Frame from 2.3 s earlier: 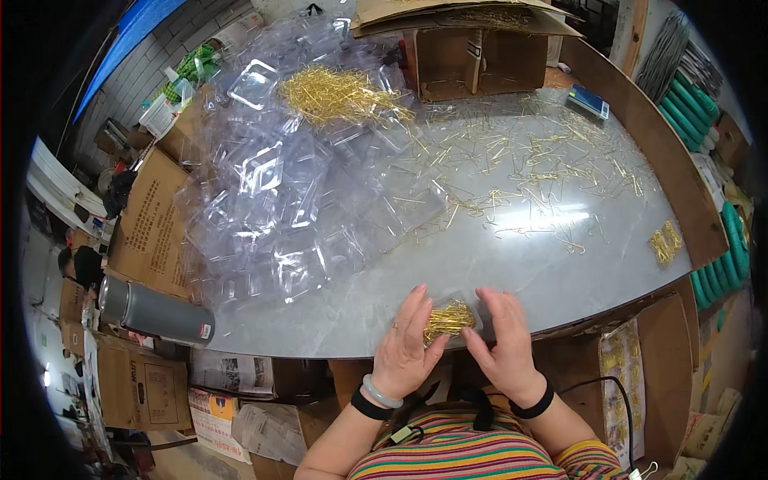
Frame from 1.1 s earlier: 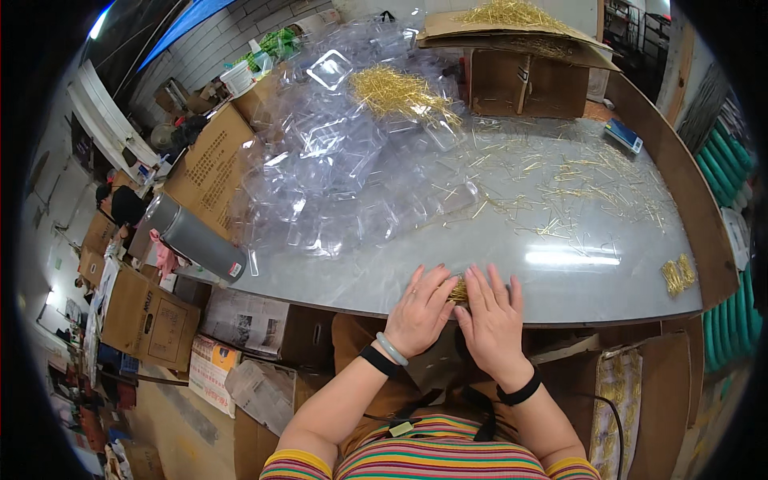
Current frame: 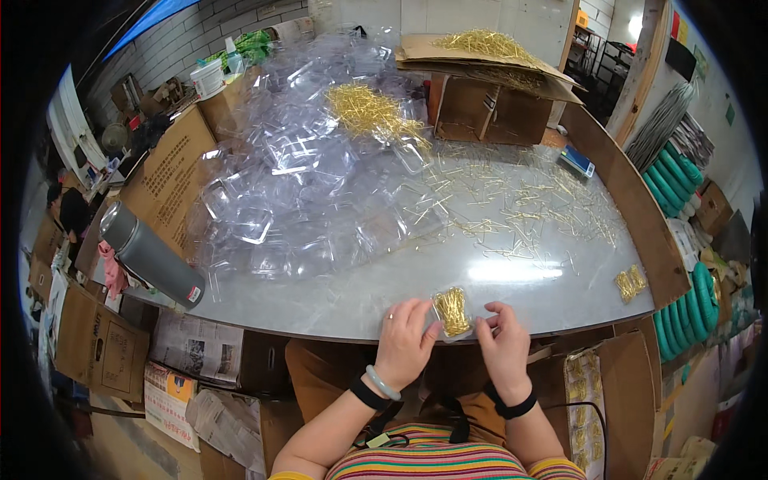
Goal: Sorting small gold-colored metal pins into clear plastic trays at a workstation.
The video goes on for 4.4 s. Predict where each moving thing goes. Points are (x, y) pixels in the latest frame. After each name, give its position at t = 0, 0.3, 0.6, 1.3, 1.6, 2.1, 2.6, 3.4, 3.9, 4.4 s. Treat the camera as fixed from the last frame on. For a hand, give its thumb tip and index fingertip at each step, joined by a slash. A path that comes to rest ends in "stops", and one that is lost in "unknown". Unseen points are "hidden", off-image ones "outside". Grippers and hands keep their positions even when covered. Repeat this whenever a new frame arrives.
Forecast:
left hand: (439, 326)/(426, 296) (448, 335)/(431, 301) (454, 343)/(440, 308) (444, 340)/(439, 308) (438, 335)/(437, 306) (460, 365)/(425, 291) (438, 351)/(414, 291) (457, 342)/(436, 301) (460, 342)/(446, 295) (466, 340)/(460, 295)
right hand: (480, 321)/(487, 309) (474, 328)/(481, 315) (467, 313)/(470, 294) (453, 323)/(456, 295) (454, 323)/(454, 295) (450, 338)/(460, 299) (445, 329)/(460, 297) (447, 324)/(466, 291) (451, 328)/(475, 288) (457, 331)/(477, 293)

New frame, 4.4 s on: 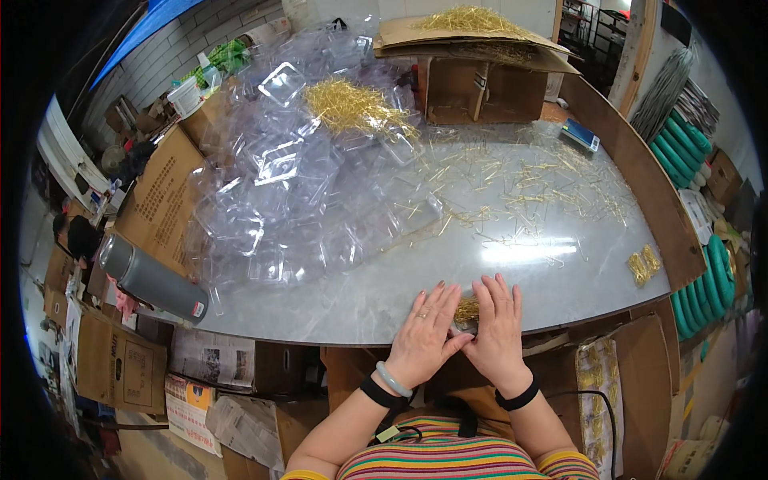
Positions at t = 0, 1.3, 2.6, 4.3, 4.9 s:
clear plastic tray filled with gold pins: (466, 311) (466, 313) (455, 315) (448, 309) (544, 296)
left hand: (467, 337)/(457, 290) (464, 339)/(456, 292) (433, 325)/(411, 272) (437, 324)/(425, 276) (431, 326)/(424, 281)
right hand: (458, 327)/(476, 287) (472, 314)/(483, 284) (444, 330)/(452, 297) (460, 330)/(462, 295) (543, 316)/(558, 290)

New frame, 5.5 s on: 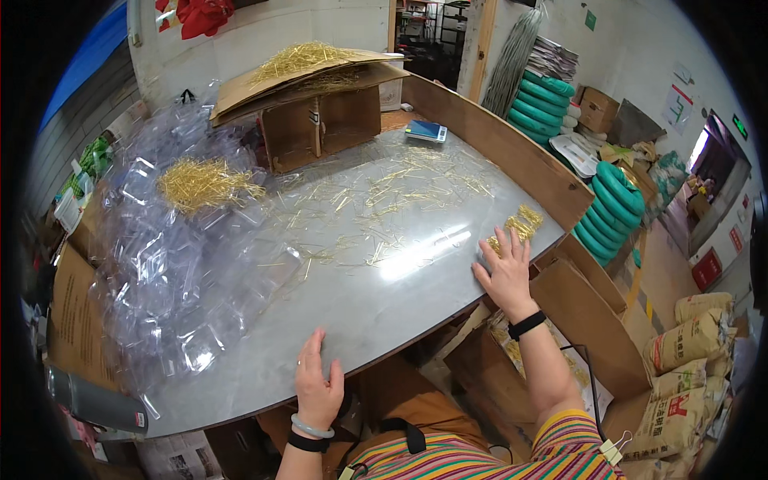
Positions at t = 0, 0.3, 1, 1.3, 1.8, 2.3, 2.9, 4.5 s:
clear plastic tray filled with gold pins: (500, 241) (505, 241) (495, 241) (507, 243) (371, 315) (342, 332) stops
left hand: (332, 364)/(317, 330) (334, 365)/(320, 332) (343, 369)/(329, 336) (340, 367)/(327, 336) (353, 359)/(342, 336) (345, 344)/(330, 320) (332, 345)/(328, 337) (366, 346)/(341, 309)
right hand: (478, 264)/(486, 241) (490, 258)/(493, 241) (483, 252)/(494, 223) (497, 264)/(508, 237) (386, 336)/(377, 310) (366, 353)/(351, 330) (363, 350)/(349, 330) (375, 318)/(369, 312)

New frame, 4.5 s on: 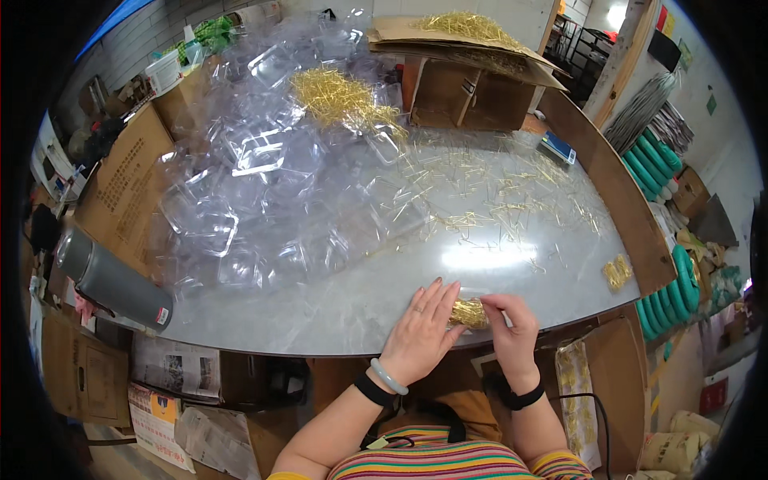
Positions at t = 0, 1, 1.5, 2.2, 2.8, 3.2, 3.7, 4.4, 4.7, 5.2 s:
clear plastic tray filled with gold pins: (468, 313) (469, 311) (502, 304) (608, 276) stops
small bunch of gold pins: hidden hidden hidden hidden (484, 244) (468, 274) (439, 273) (447, 291) (453, 295) (442, 302)
left hand: (461, 329)/(456, 284) (453, 328)/(460, 292) (443, 324)/(442, 281) (439, 326)/(445, 293) (452, 333)/(447, 293) (446, 331)/(439, 293) (435, 329)/(423, 291) (433, 326)/(416, 283) (434, 328)/(426, 287) (448, 334)/(423, 279)
right hand: (483, 305)/(481, 298) (465, 330)/(480, 293) (500, 329)/(512, 301) (583, 285)/(606, 267) (458, 270)/(458, 239) (449, 248)/(423, 233) (413, 260)/(402, 248) (468, 281)/(452, 265) (485, 251)/(482, 229) (455, 322)/(442, 292)

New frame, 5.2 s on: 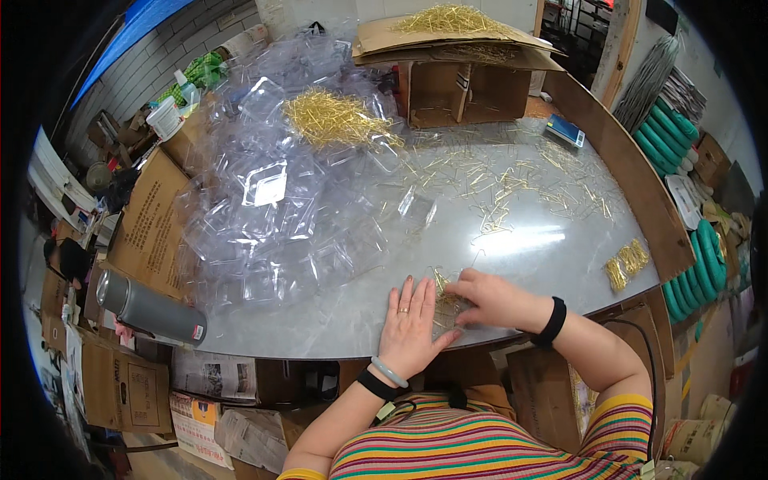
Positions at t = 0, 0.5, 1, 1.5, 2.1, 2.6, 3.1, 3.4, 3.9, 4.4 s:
small bunch of gold pins: (448, 302) (451, 311) (450, 316) (449, 316) (434, 318) (415, 323) (411, 318) (422, 320) (432, 315) (418, 318)
left hand: (456, 332)/(429, 282) (445, 333)/(446, 295) (442, 329)/(438, 288) (442, 332)/(444, 295) (432, 334)/(424, 282) (400, 342)/(392, 318) (404, 334)/(398, 302) (416, 341)/(409, 304) (420, 333)/(425, 300) (414, 338)/(400, 280)
right hand: (461, 322)/(448, 293) (472, 292)/(476, 281) (469, 324)/(454, 291) (463, 327)/(456, 298) (443, 336)/(435, 288) (431, 340)/(426, 311) (428, 336)/(420, 315) (439, 334)/(431, 309) (446, 338)/(442, 300) (424, 335)/(416, 295)

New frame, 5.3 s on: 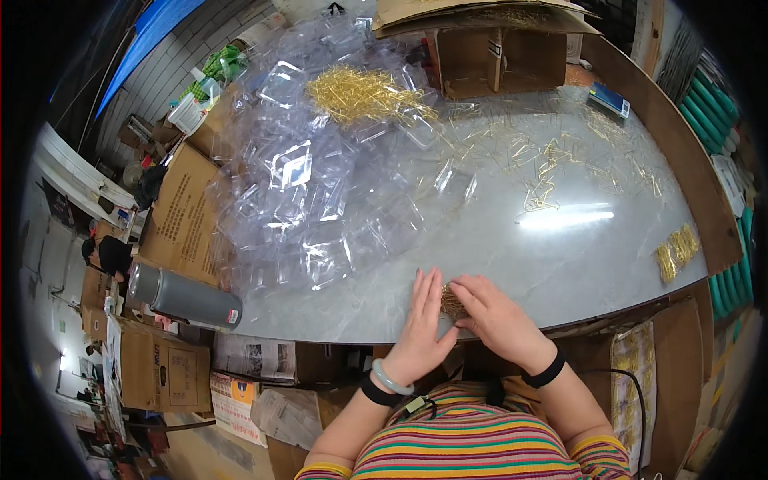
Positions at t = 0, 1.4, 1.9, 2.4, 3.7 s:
small bunch of gold pins: (452, 301) (486, 286) (493, 284) (518, 281) (518, 281)
empty clear plastic tray: (400, 223) (400, 223) (395, 216) (414, 279) (441, 330)
left hand: (451, 325)/(437, 272) (418, 302)/(410, 257) (404, 239)/(380, 194) (429, 297)/(399, 256) (438, 351)/(436, 337)
right hand: (461, 323)/(454, 287) (512, 299)/(502, 278) (511, 292)/(507, 276) (468, 309)/(466, 295) (442, 350)/(445, 341)

